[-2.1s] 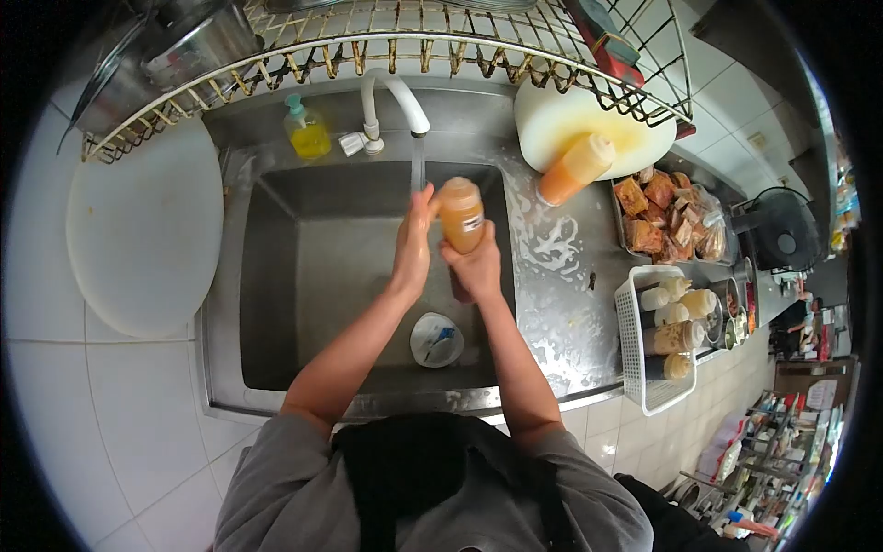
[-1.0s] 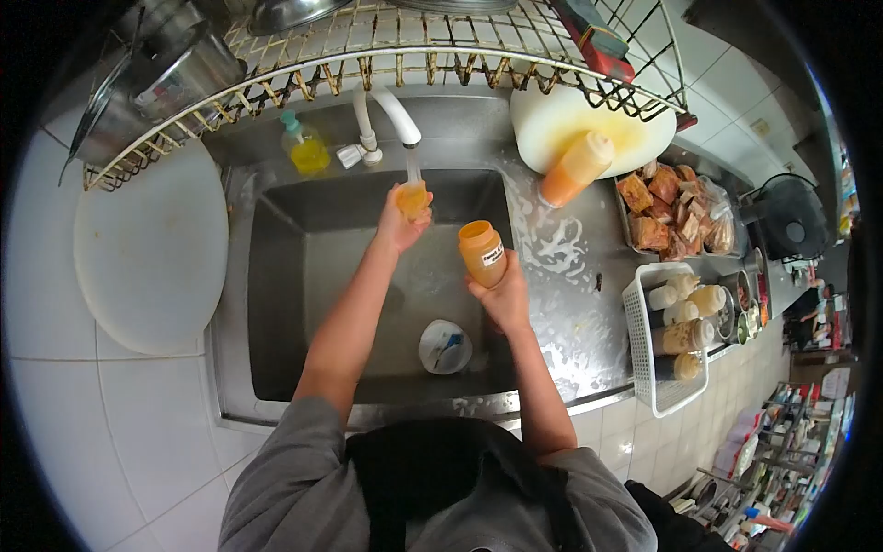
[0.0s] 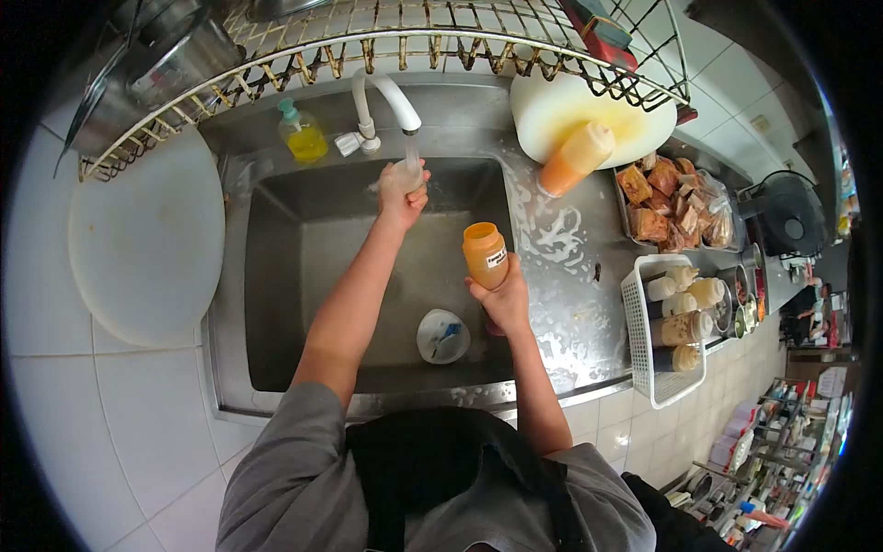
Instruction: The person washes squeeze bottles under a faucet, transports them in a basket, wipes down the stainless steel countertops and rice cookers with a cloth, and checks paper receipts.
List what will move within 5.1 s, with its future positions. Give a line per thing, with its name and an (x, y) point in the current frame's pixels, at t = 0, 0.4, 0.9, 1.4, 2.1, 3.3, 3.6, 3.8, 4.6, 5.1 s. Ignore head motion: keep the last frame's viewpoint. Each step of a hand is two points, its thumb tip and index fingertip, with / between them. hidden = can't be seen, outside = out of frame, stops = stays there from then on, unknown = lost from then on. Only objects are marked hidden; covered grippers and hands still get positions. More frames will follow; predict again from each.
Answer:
labeled orange sauce squeeze bottle: (486, 257) (483, 267) (461, 276) (455, 266) (534, 322) (707, 323) stops
translucent bottle cap: (406, 175) (420, 231) (440, 254) (447, 235) (520, 257) hidden hidden hidden hidden hidden
large squeeze bottle with white cap: (575, 159) (575, 159) (575, 159) (575, 159) (575, 159) (493, 204) (435, 188) (422, 177) (421, 187) (424, 187)
left hand: (396, 162)/(419, 161) (427, 239)/(424, 218) (447, 271)/(450, 252) (402, 243)/(380, 201) (581, 320)/(601, 262) (500, 181)/(471, 142) (415, 150)/(388, 127) (396, 135)/(374, 112) (402, 142)/(374, 120) (412, 152)/(384, 122)
right hand: (470, 281)/(497, 260) (469, 293)/(493, 271) (454, 298)/(475, 264) (441, 297)/(464, 268) (524, 366)/(521, 320) (730, 311)/(763, 298) (517, 236)/(518, 220) (481, 205)/(441, 210) (462, 191)/(435, 209) (472, 196)/(453, 191)

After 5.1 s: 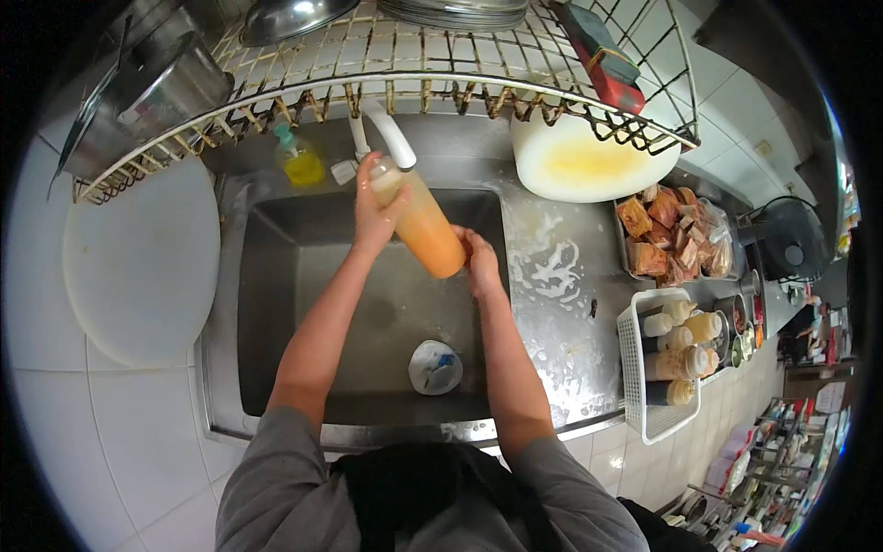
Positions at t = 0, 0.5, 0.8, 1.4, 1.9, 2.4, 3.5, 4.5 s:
labeled orange sauce squeeze bottle: (702, 357) (702, 357) (702, 357) (702, 357) (702, 357) (702, 357) (723, 452) (767, 443)
translucent bottle cap: hidden hidden hidden (711, 362) (711, 362) (711, 362) (733, 455) (773, 443)
large squeeze bottle with white cap: (419, 221) (454, 261) (531, 336) (688, 447) (693, 409) (686, 391) (716, 465) (763, 455)
white plastic basket of sauce bottles: (661, 364) (661, 364) (661, 364) (661, 364) (661, 364) (665, 371) (695, 455) (751, 444)
left hand: (407, 188)/(379, 155) (403, 199)/(393, 174) (336, 163)/(347, 183) (460, 250)/(461, 241) (632, 287)/(636, 281) (657, 288)/(650, 279) (678, 421)/(682, 417) (749, 422)/(750, 420)
right hand: (467, 232)/(448, 226) (436, 291)/(473, 266) (496, 361)/(539, 340) (668, 436)/(692, 452) (677, 412)/(697, 416) (666, 409)/(694, 420) (699, 484)/(702, 479) (748, 469)/(750, 468)

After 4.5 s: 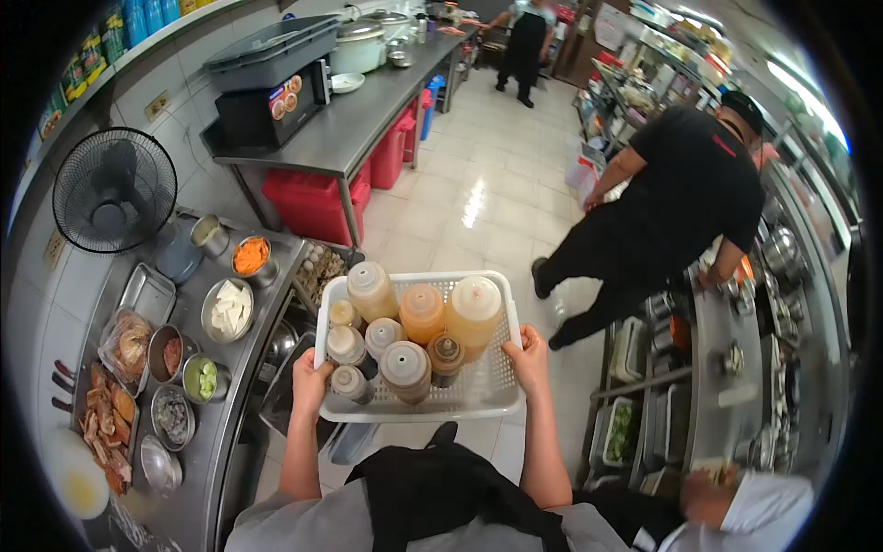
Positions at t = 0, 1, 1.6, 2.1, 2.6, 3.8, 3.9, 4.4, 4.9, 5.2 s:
labeled orange sauce squeeze bottle: (422, 313) (457, 94) (472, 59) (470, 40) (455, 32) (439, 28) stops
translucent bottle cap: (422, 302) (458, 83) (474, 51) (471, 33) (455, 26) (440, 22) stops
large squeeze bottle with white cap: (472, 315) (479, 96) (489, 60) (481, 40) (464, 30) (444, 25) stops
white plastic basket of sauce bottles: (418, 346) (452, 122) (470, 77) (469, 54) (455, 43) (443, 37) stops
left hand: (334, 366)/(335, 358) (405, 131)/(405, 129) (435, 77)/(436, 77) (445, 55)/(444, 55) (437, 45)/(436, 45) (436, 36)/(434, 37) (438, 36)/(437, 37) (445, 31)/(446, 34) stops
right hand: (505, 344)/(508, 334) (496, 123)/(495, 120) (502, 82)/(502, 82) (493, 56)/(492, 55) (474, 44)/(474, 42) (449, 28)/(447, 26) (446, 31)/(444, 30) (453, 34)/(450, 30) (433, 28)/(430, 26) (436, 27)/(436, 24)

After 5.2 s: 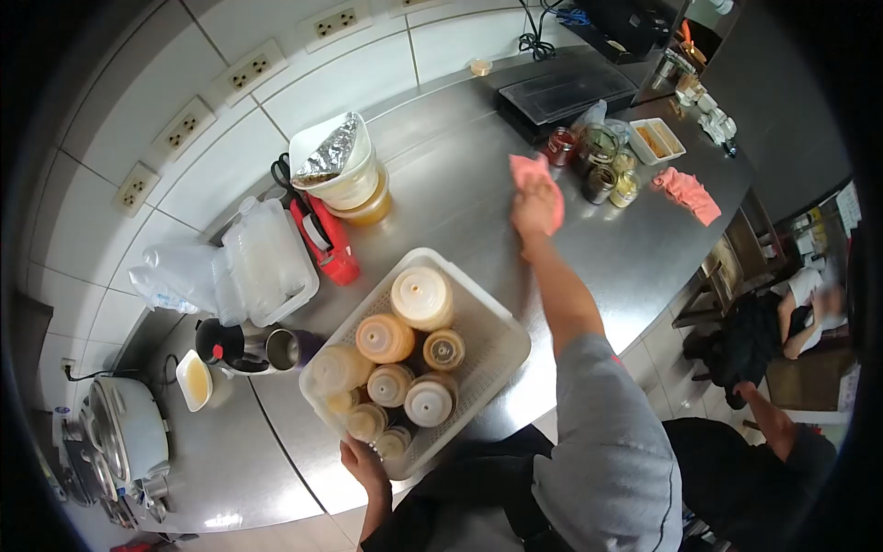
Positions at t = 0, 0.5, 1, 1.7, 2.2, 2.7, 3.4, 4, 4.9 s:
labeled orange sauce squeeze bottle: (385, 338) (469, 190) (476, 112) (478, 107) (478, 107) (478, 107) hidden hidden hidden
translucent bottle cap: (377, 337) (465, 176) (476, 99) hidden hidden hidden hidden hidden hidden
large squeeze bottle with white cap: (422, 299) (500, 160) (505, 96) (500, 96) (500, 96) hidden hidden hidden hidden
white plastic basket of sauce bottles: (414, 362) (480, 247) (482, 165) (458, 157) stops
pink cloth: (537, 186) (585, 301) (482, 265) (381, 287) (289, 420) (254, 441) (182, 491) (244, 498) (177, 518)
small steel bowl: (154, 508) (154, 508) (154, 508) (154, 508) (154, 508) (154, 508) (154, 508) (154, 508) (164, 538)
left hand: (348, 435)/(360, 433) (455, 317)/(442, 310) (442, 236)/(440, 246) (354, 478)/(358, 478) outside outside outside outside (176, 547)/(177, 543)
right hand: (519, 196)/(532, 174) (587, 273)/(583, 271) (498, 200)/(507, 195) (364, 301)/(359, 273) (282, 416)/(261, 400) (252, 434)/(239, 417) (181, 502)/(171, 495) (252, 491)/(240, 479) (182, 524)/(170, 517)

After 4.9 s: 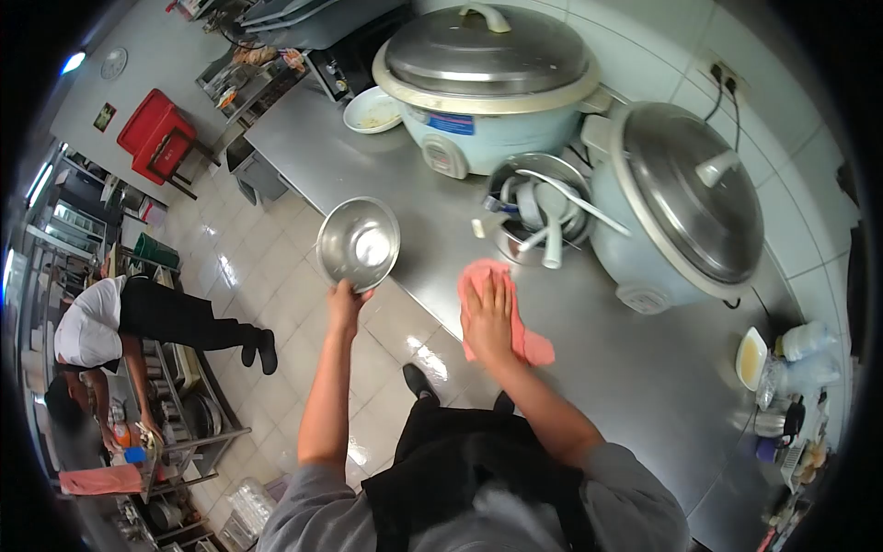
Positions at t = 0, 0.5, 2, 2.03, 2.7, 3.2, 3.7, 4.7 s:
pink cloth: (501, 310) (398, 162) (574, 309) (593, 312) (761, 181) (750, 144) (671, 239) (756, 290)
small steel bowl: (357, 244) (249, 312) (360, 162) stops
pale blue rice cooker with steel lid: (673, 207) (673, 207) (673, 207) (673, 207) (671, 207) (675, 209) (684, 204) (655, 200)
left hand: (351, 279)/(357, 274) (252, 340)/(256, 336) (426, 201)/(432, 195) (439, 196)/(445, 189) (625, 136)/(601, 144) (626, 140)/(600, 142) (611, 137)/(603, 140) (580, 124)/(583, 133)
right hand: (468, 309)/(472, 279) (369, 160)/(377, 146) (570, 317)/(589, 309) (591, 325)/(608, 318) (757, 194)/(755, 192) (742, 128)/(736, 129) (679, 285)/(665, 278) (769, 246)/(754, 245)

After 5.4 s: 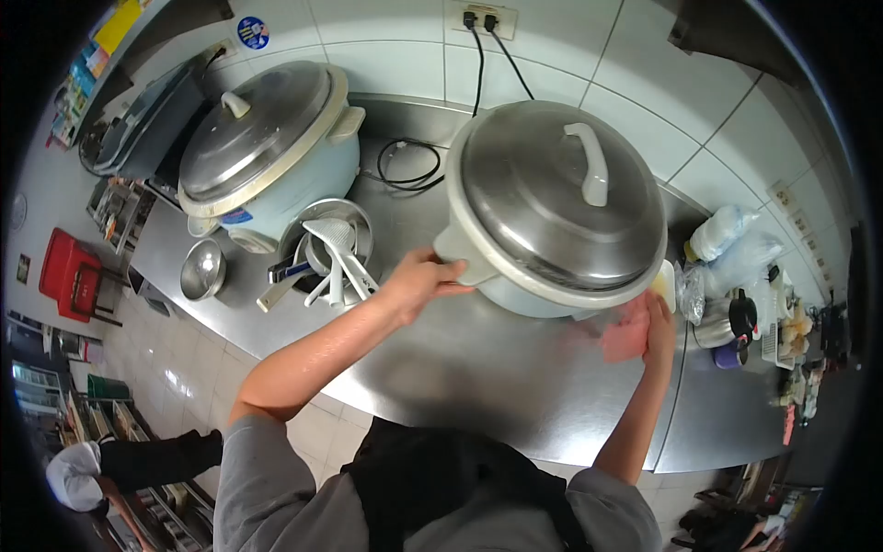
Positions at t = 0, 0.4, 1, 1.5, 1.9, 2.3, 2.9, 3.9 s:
pink cloth: (626, 333) (556, 351) (452, 246) (476, 167) (402, 129) (386, 158) (373, 210) (432, 257)
pale blue rice cooker with steel lid: (555, 211) (582, 215) stops
black power cord: (411, 166) (411, 166) (412, 165) (427, 169) (394, 175) (384, 167) (375, 151) (411, 169)
left hand: (464, 258)/(465, 256) (540, 303)/(536, 290) (406, 193)/(411, 181) (391, 170)/(394, 160) (358, 182)/(360, 178) (325, 161)/(327, 149) (281, 116)/(284, 104) (269, 371)/(279, 378)
right hand: (651, 291)/(642, 288) (562, 340)/(577, 326) (434, 260)/(445, 234) (462, 178)/(472, 162) (404, 139)/(402, 124) (381, 147)/(377, 154) (387, 229)/(377, 220) (432, 278)/(414, 266)

